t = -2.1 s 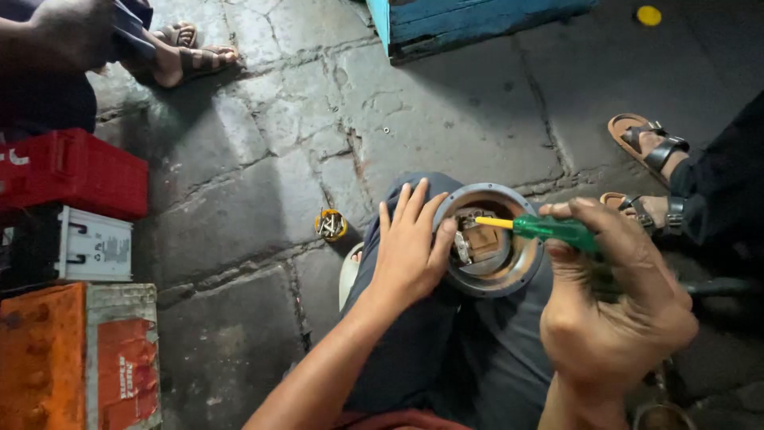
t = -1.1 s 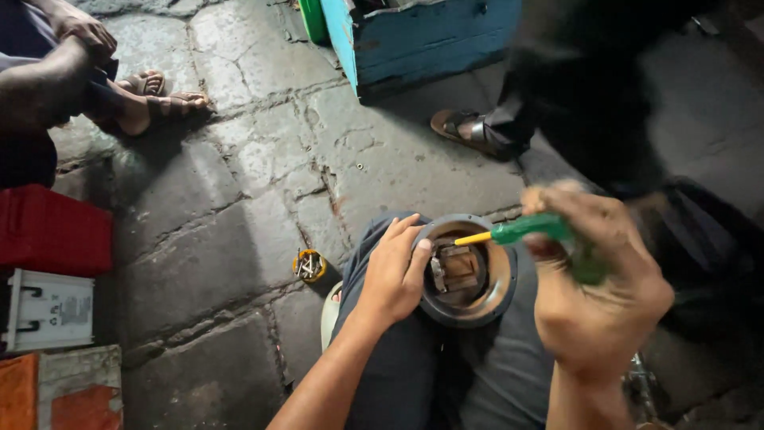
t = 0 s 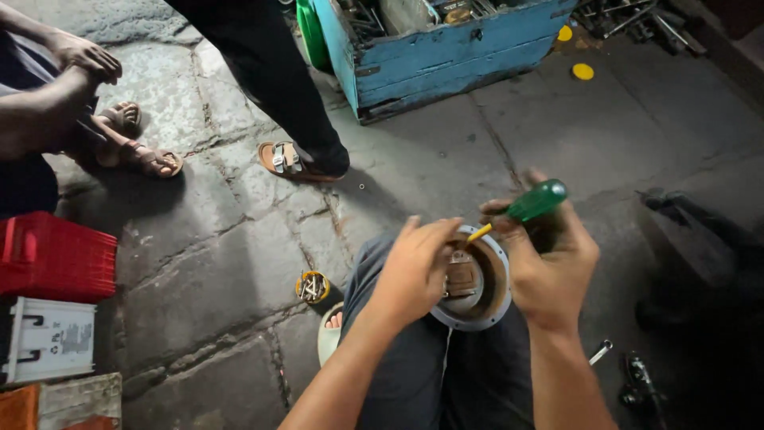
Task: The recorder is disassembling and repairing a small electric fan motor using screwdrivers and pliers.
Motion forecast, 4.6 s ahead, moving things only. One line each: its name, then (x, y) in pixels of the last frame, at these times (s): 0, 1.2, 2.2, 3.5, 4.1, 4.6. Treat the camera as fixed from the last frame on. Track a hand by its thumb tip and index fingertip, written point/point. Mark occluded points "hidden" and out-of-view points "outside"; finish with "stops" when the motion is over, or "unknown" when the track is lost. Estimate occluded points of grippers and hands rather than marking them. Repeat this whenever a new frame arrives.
green-handled screwdriver with yellow shaft: (501, 221) (514, 210) (529, 241) (563, 268) (547, 267) (540, 260)
left hand: (447, 253)/(456, 222) (463, 240)/(472, 216) (424, 246)/(428, 241) (437, 243)/(450, 236) stops
right hand: (504, 219)/(526, 173) (488, 219)/(492, 212) (490, 248)/(490, 225) (502, 258)/(513, 248) (495, 259)/(503, 251) (489, 257)/(493, 246)

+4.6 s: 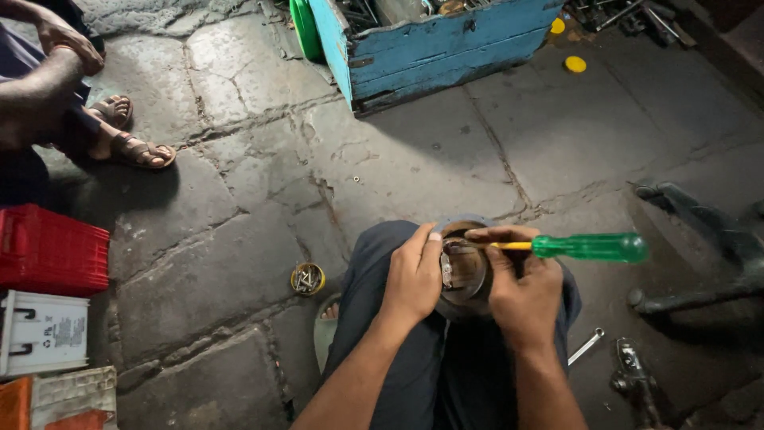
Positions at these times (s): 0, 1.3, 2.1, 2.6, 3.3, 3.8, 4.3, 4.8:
green-handled screwdriver with yellow shaft: (538, 246) (460, 232) (608, 234) (515, 244) (512, 270) (541, 283) (493, 251) (419, 297)
round grey metal motor housing: (464, 269) (450, 249) (438, 265) (336, 283) (350, 296) (407, 279) (429, 296) (433, 325)
left hand: (435, 232)/(443, 227) (419, 264)/(436, 232) (403, 238)/(407, 231) (286, 268)/(294, 254) (294, 306)/(296, 284) (361, 260)/(372, 246) (387, 261)/(405, 248) (396, 267)/(414, 270)
right hand: (487, 244)/(491, 233) (446, 243)/(455, 238) (556, 255)/(560, 251) (495, 251)/(498, 250) (498, 278)/(505, 276) (520, 285)/(546, 291) (455, 263)/(456, 256) (428, 298)/(414, 277)

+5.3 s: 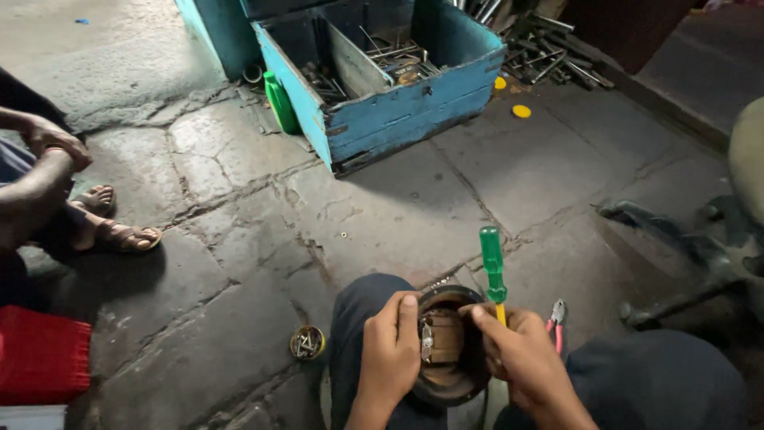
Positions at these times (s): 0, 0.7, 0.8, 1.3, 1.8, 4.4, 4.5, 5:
green-handled screwdriver with yellow shaft: (498, 299) (539, 340) (530, 343) (546, 360) (582, 390) hidden outside (603, 422)
round grey metal motor housing: (448, 345) (458, 337) (458, 333) (472, 327) (474, 360) (469, 326) (474, 332) (469, 355)
left hand: (410, 295)/(422, 302) (413, 293)/(427, 296) (415, 291)/(428, 294) (424, 282)/(438, 288) (429, 280)/(452, 302) (406, 297)/(471, 288) (413, 304)/(477, 291) (433, 356)/(461, 310)
right hand: (472, 312)/(461, 314) (504, 329)/(491, 322) (506, 330)/(492, 323) (522, 345)/(507, 336) (561, 376)/(557, 357) unknown

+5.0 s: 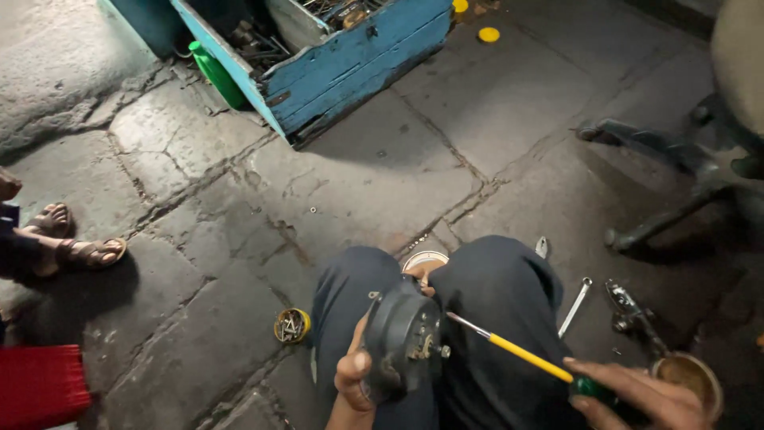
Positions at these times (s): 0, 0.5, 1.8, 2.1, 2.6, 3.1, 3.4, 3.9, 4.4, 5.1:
green-handled screwdriver with yellow shaft: (561, 376) (566, 371) (565, 289) (565, 296) (570, 305) (569, 307) (563, 306) (563, 298) (557, 300) (560, 321)
round grey metal motor housing: (402, 343) (419, 341) (418, 339) (414, 344) (416, 345) (416, 349) (413, 348) (419, 350) (421, 353) (422, 358)
small metal screw: hidden (443, 312) (443, 312) (435, 313) (441, 315) (444, 319) (436, 317) (441, 323) (443, 324) (443, 335)
left hand: (358, 354)/(397, 293) (385, 342)/(430, 287) (381, 317)/(416, 300) (408, 313)/(423, 298) (398, 305)/(429, 294) (401, 307)/(423, 283) (397, 309)/(413, 282) (412, 319)/(420, 289) (426, 335)/(419, 294) (419, 346)/(420, 329)
right hand: (577, 409)/(569, 369) (575, 398)/(577, 373) (649, 291)/(656, 267) (649, 293)/(664, 272) (661, 308)/(688, 269) (599, 303)/(614, 264) (541, 305)/(547, 273) (530, 311)/(533, 287) (521, 312)/(524, 299) (522, 328)/(524, 309)

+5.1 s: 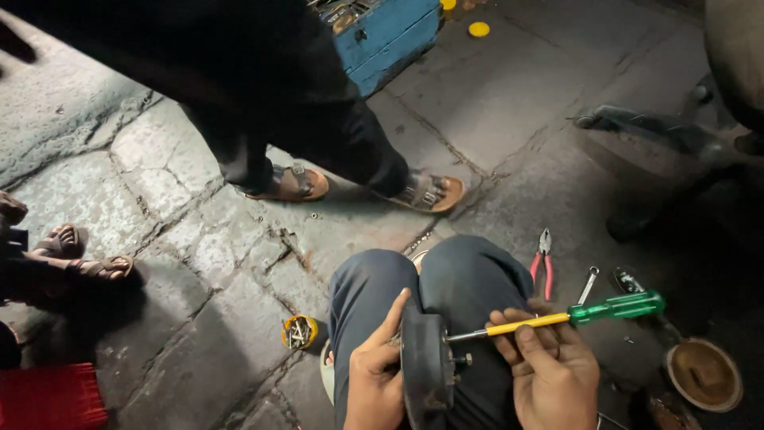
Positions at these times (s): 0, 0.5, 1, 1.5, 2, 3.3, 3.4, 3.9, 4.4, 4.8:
green-handled screwdriver with yellow shaft: (566, 317) (555, 312) (557, 312) (566, 310) (603, 299) (519, 315) (529, 313) (554, 332) (502, 362) (506, 359)
round grey metal motor housing: (426, 364) (417, 363) (418, 365) (422, 365) (422, 367) (438, 378) (458, 371) (446, 358) (459, 373) (459, 378)
small metal screw: (446, 339) (444, 337) (446, 336) (447, 336) hidden (494, 337) (518, 337) hidden hidden hidden
left hand: (422, 352)/(422, 334) (417, 348)/(417, 327) (419, 350)/(420, 327) (417, 350)/(419, 326) (419, 350)/(419, 327) (441, 365)/(436, 351) (458, 360)/(454, 349) (467, 340)/(458, 323) (459, 359)/(443, 345) (450, 368)/(441, 352)
right hand: (527, 326)/(528, 306) (518, 319)/(512, 294) (514, 322)/(512, 297) (519, 324)/(516, 292) (541, 310)/(535, 284) (495, 338)/(492, 341) (521, 338)/(514, 337) (539, 368)/(536, 360) (480, 383)/(467, 367) (485, 375)/(477, 371)

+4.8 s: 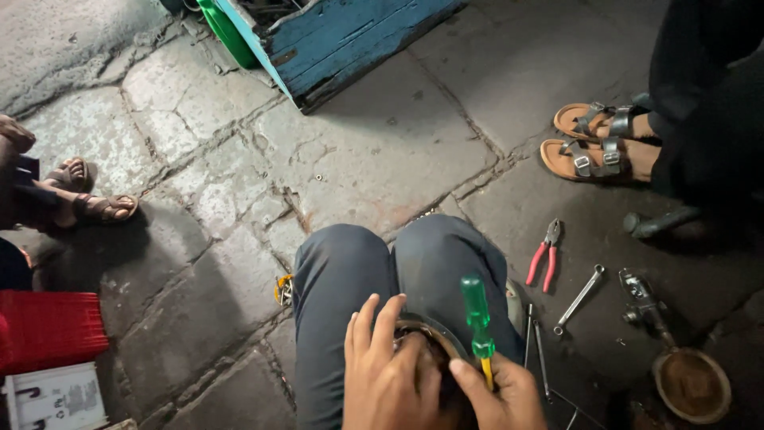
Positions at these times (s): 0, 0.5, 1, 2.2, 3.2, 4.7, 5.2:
green-handled screwdriver with yellow shaft: (485, 356) (490, 346) (500, 384) (526, 389) (401, 201) (420, 199) (411, 206)
round grey metal motor housing: (427, 370) (411, 372) (389, 371) (281, 423) stops
small metal washer: hidden hidden hidden (309, 354) (347, 220) hidden hidden
small metal nut: hidden hidden hidden (323, 366) (358, 226) hidden hidden
left hand: (421, 359)/(413, 341) (381, 344)/(379, 305) (314, 362)/(333, 325) (264, 305)/(334, 269) (310, 191)/(358, 169) (377, 218)/(378, 205) (373, 210)/(370, 205)
right hand: (460, 368)/(452, 362) (469, 352)/(467, 371) (461, 370)/(476, 382) (544, 373)/(539, 368) (386, 219)/(378, 215) (403, 207)/(397, 213) (387, 216)/(387, 221)

